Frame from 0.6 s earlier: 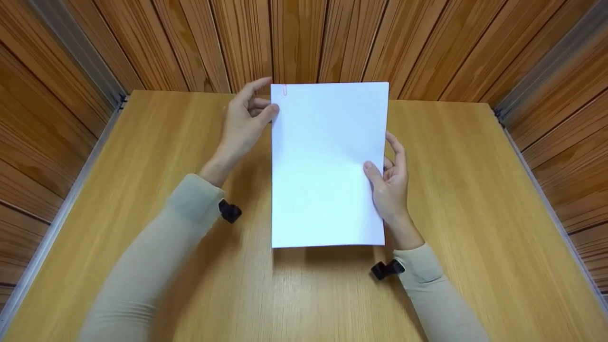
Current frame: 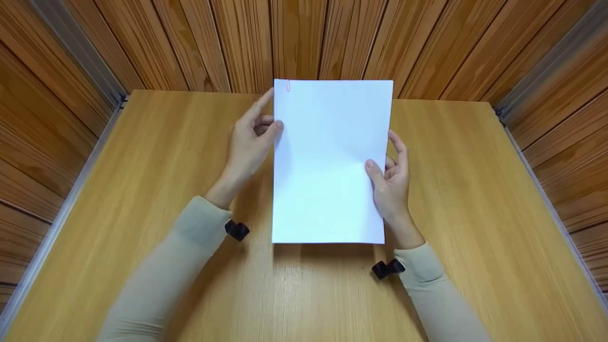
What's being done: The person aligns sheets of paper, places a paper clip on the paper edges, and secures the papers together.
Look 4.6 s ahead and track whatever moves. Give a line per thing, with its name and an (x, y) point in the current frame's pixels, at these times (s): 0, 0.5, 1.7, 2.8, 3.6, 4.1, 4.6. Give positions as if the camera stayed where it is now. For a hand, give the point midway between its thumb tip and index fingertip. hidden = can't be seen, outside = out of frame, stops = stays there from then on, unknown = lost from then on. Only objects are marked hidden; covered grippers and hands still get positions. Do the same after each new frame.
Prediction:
left hand: (282, 107) (284, 117) (288, 134) (287, 135) (284, 135) (284, 138) (284, 142)

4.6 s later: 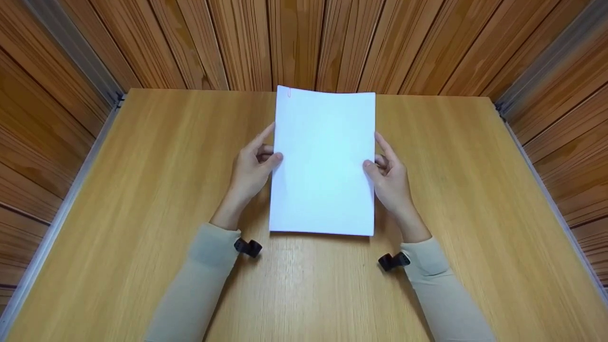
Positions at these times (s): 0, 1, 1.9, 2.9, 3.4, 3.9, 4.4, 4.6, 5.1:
stack of white paper sheets: (324, 162) (318, 175) (318, 176) (317, 188) stops
small pink paper clip: (290, 93) (288, 111) (288, 114) (290, 130) (287, 133) stops
left hand: (283, 140) (282, 149) (282, 152) (283, 160) (282, 164) stops
right hand: (374, 148) (365, 158) (364, 160) (361, 168) stops

